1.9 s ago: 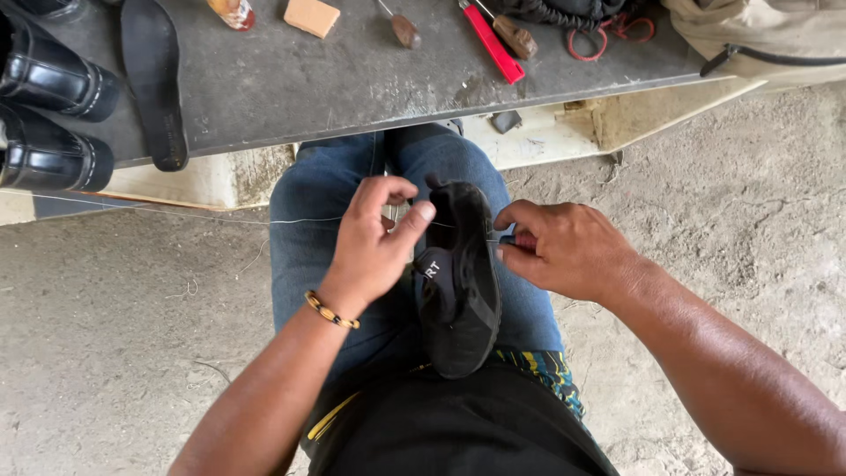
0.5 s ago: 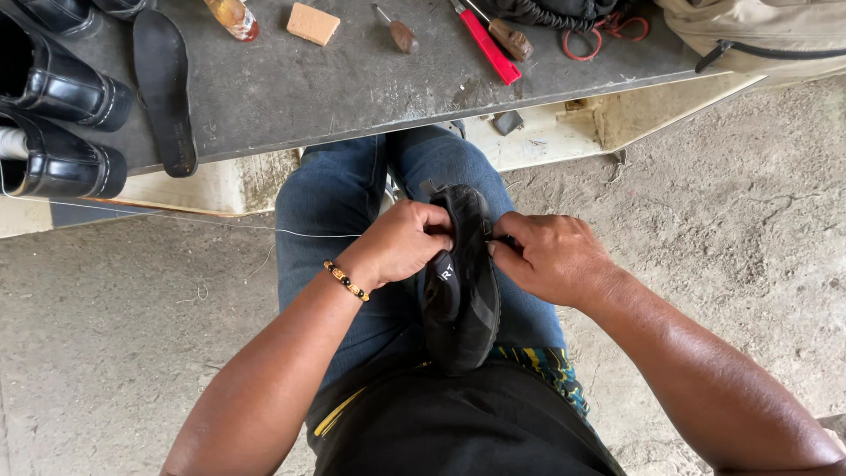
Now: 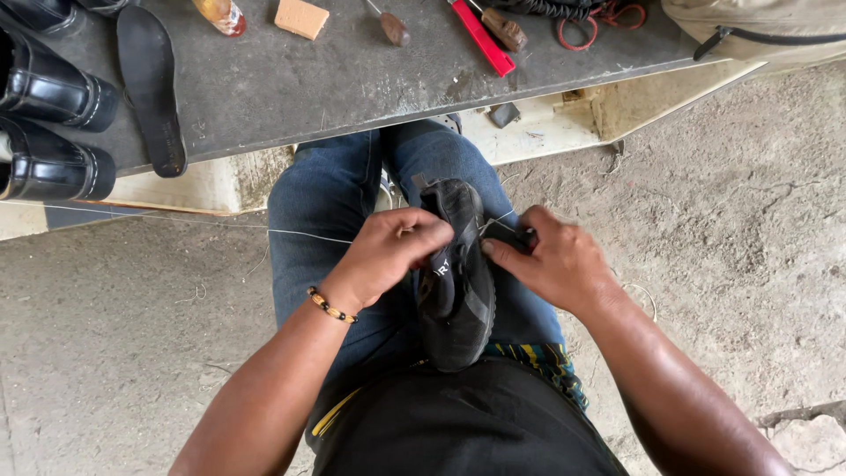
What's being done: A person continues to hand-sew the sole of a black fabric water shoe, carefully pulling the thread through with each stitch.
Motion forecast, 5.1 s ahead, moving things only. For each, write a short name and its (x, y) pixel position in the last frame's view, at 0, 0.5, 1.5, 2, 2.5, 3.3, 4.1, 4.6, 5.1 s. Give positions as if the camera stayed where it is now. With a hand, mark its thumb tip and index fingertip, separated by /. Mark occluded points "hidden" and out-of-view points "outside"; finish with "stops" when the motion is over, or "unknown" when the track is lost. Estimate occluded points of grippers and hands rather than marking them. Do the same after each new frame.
black-handled stitching awl: (524, 235) (522, 235) (515, 242) (559, 247) (537, 244) (507, 238) (561, 226) (495, 179) (524, 171)
white sewing thread: (317, 237) (323, 235) (325, 196) (324, 204) (306, 213) (320, 227) (388, 227) (325, 218) (315, 222)
left hand: (450, 237)/(449, 240) (451, 234)/(439, 236) (395, 230)/(396, 205) (436, 247)/(426, 210) (430, 247)/(426, 217) (421, 255)/(421, 237) (368, 225)/(350, 225) (448, 252)/(446, 224) (432, 283)/(448, 242)
right hand: (489, 257)/(523, 242) (483, 263)/(513, 244) (512, 260)/(504, 242) (557, 257)/(536, 254) outside/(802, 107) (477, 252)/(500, 238) (525, 225)/(524, 233) (465, 188)/(463, 169) (470, 181)/(477, 175)

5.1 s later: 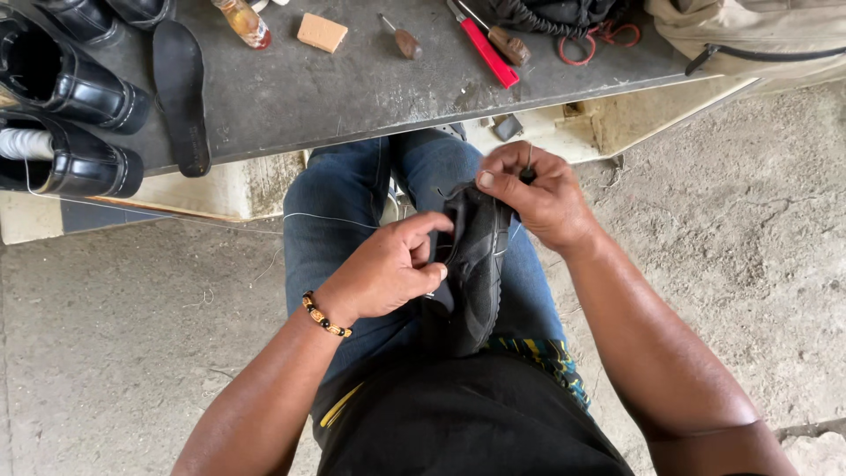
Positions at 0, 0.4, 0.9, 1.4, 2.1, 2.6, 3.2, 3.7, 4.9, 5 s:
black-handled stitching awl: (527, 172) (484, 185) (531, 206) (521, 266) (522, 265) (502, 263) (506, 236) (505, 240) (515, 243) (535, 240)
white sewing thread: (330, 218) (324, 218) (334, 221) (347, 219) (344, 223) (343, 226) (329, 216) (317, 209) (338, 227) (336, 227)
left hand: (441, 278)/(456, 239) (431, 281)/(447, 249) (480, 278)/(482, 249) (470, 276)/(472, 258) (468, 284)/(471, 266) (462, 288)/(463, 273) (430, 219)/(421, 224) (420, 213)/(434, 215) (449, 254)/(452, 239) (448, 258)/(447, 251)
right hand: (477, 181)/(483, 175) (449, 200)/(450, 175) (520, 212)/(515, 198) (509, 271)/(493, 248) (514, 267)/(499, 262) (504, 275)/(501, 270) (508, 254)/(503, 238) (498, 252)/(508, 246) (494, 254)/(497, 258) (537, 241)/(526, 247)

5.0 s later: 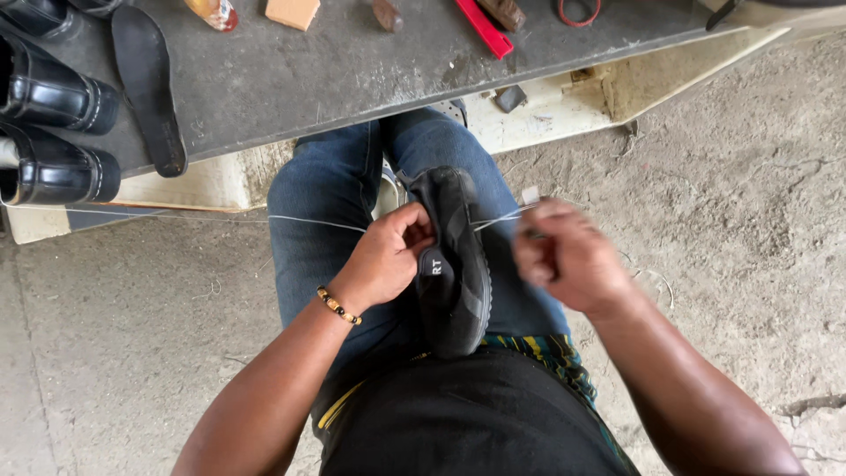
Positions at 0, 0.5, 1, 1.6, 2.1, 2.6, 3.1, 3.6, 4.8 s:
black fabric water shoe: (452, 262) (452, 255) (451, 257) (451, 256) (450, 255) (445, 258) (445, 256) (447, 257) (472, 262)
black-handled stitching awl: (534, 227) (504, 236) (510, 226) (568, 236) (554, 240) (541, 243) (490, 232) (579, 208) (515, 169)
white sewing thread: (320, 222) (380, 195) (314, 216) (315, 215) (302, 216) (293, 223) (285, 221) (393, 222) (309, 229)
left hand: (442, 248)/(441, 240) (357, 202)/(354, 195) (405, 225)/(404, 200) (423, 237)/(418, 204) (422, 241)/(413, 204) (408, 250)/(411, 243) (394, 240)/(368, 240) (391, 205)/(364, 199) (449, 289)/(449, 281)
right hand: (536, 228)/(524, 235) (477, 261)/(502, 237) (510, 238)/(505, 226) (568, 231)/(541, 223) (824, 160)/(824, 122) (531, 232)/(483, 220) (468, 251)/(500, 244) (536, 205)/(543, 199) (460, 194)/(467, 169)

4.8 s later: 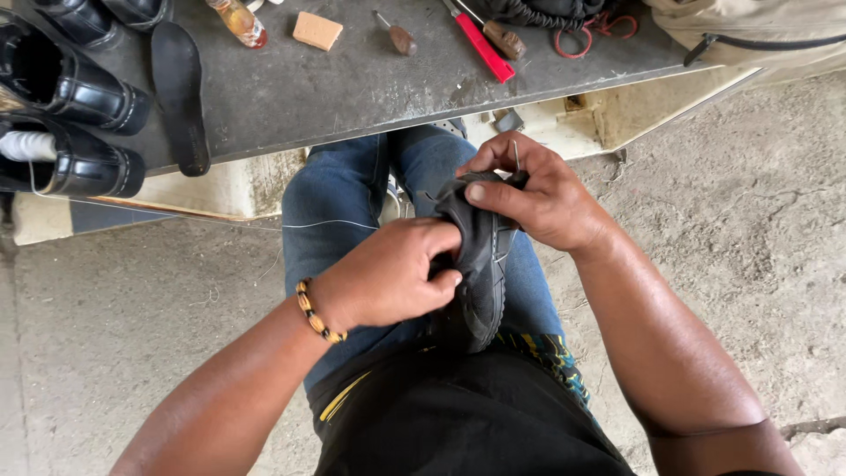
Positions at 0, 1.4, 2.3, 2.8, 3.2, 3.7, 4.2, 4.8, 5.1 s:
black fabric water shoe: (476, 262) (474, 263) (478, 266) (471, 270) (468, 269) (451, 265) (453, 264) (482, 263) (476, 266)
black-handled stitching awl: (518, 176) (535, 268) (531, 262) (505, 256) (500, 259) (494, 244) (503, 254) (520, 239) (512, 238)
white sewing thread: (330, 222) (344, 219) (342, 222) (339, 224) (339, 222) (325, 223) (413, 214) (319, 231) (326, 231)
left hand: (456, 282)/(456, 276) (482, 274)/(486, 255) (477, 278)/(478, 263) (476, 279)/(475, 267) (475, 279)/(471, 268) (441, 230)/(441, 226) (386, 209)/(398, 215) (460, 246)/(474, 238) (467, 253)/(484, 247)
right hand: (469, 195)/(475, 175) (529, 277)/(510, 253) (527, 266)/(512, 264) (515, 272)/(528, 273) (509, 274)/(520, 272) (492, 263)/(493, 245) (495, 268)/(502, 256) (516, 247)/(534, 242) (507, 253)/(522, 249)

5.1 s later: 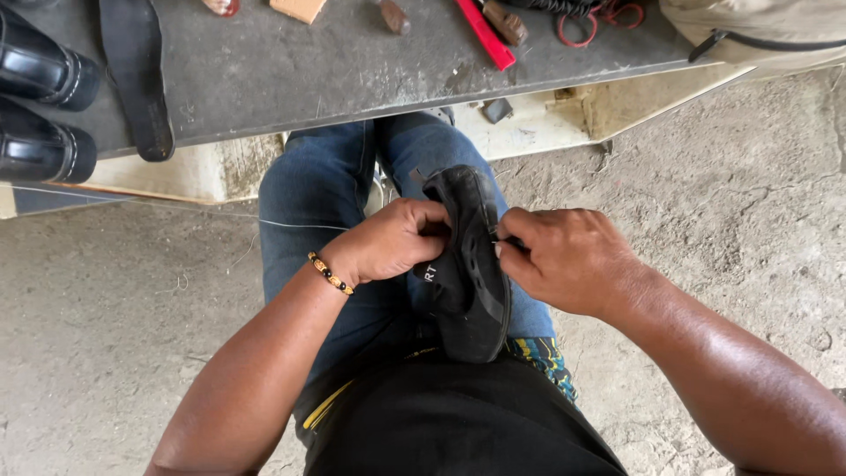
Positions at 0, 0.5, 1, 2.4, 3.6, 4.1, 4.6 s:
black fabric water shoe: (467, 263) (466, 260) (468, 258) (470, 257) (453, 253) (466, 252) (464, 252)
black-handled stitching awl: (506, 238) (544, 227) (562, 221) (520, 220) hidden (536, 221) (510, 233)
white sewing thread: (307, 226) (311, 227) (317, 231) (314, 210) stops
left hand: (458, 251)/(476, 245) (446, 241)/(458, 238) (459, 247)/(446, 248) (455, 240)/(444, 229) (431, 239)/(425, 225) (449, 241)/(445, 224) (441, 245)/(425, 233)
right hand: (501, 253)/(517, 249) (497, 245)/(547, 235) (525, 250)/(532, 235) (518, 235)/(508, 218) unknown

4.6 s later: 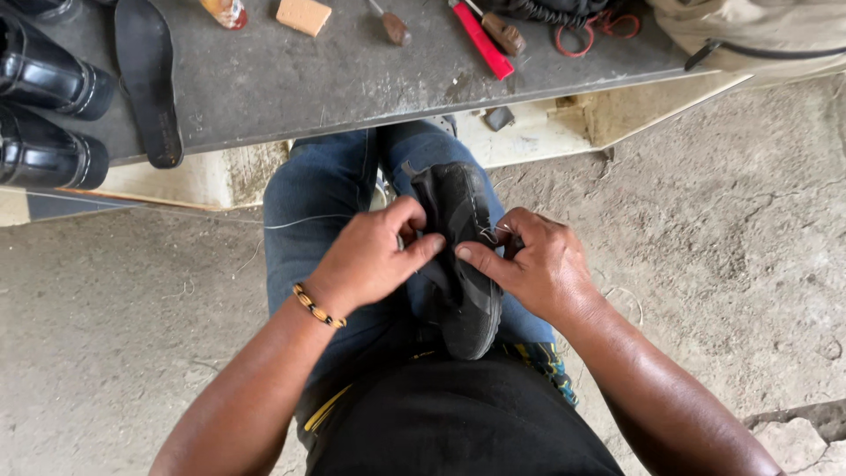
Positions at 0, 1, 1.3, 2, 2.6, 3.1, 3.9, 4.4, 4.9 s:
black fabric water shoe: (463, 259) (459, 262) (467, 259) (451, 262) (445, 263) (384, 232) (386, 267) (385, 264) (396, 262)
black-handled stitching awl: (508, 241) (506, 250) (514, 250) (501, 274) (507, 279) (438, 258) (521, 210) (452, 288) (456, 280)
white sewing thread: (315, 218) (386, 197) (365, 221) (300, 226) (295, 227) (286, 223) (418, 217) (445, 230) (445, 230)
left hand: (440, 252)/(424, 241) (382, 213)/(368, 215) (431, 238)/(423, 239) (431, 258)/(430, 232) (394, 291)/(413, 236) (388, 285)/(365, 278) (378, 254)/(386, 242) (372, 307)/(358, 293) (403, 279)/(393, 272)
right hand: (464, 254)/(502, 248) (470, 255)/(504, 247) (479, 258)/(507, 245) (460, 279)/(486, 253) (462, 288)/(489, 253) (415, 284)/(432, 253) (495, 228)/(498, 213) (434, 315)/(434, 286) (443, 299)/(440, 285)

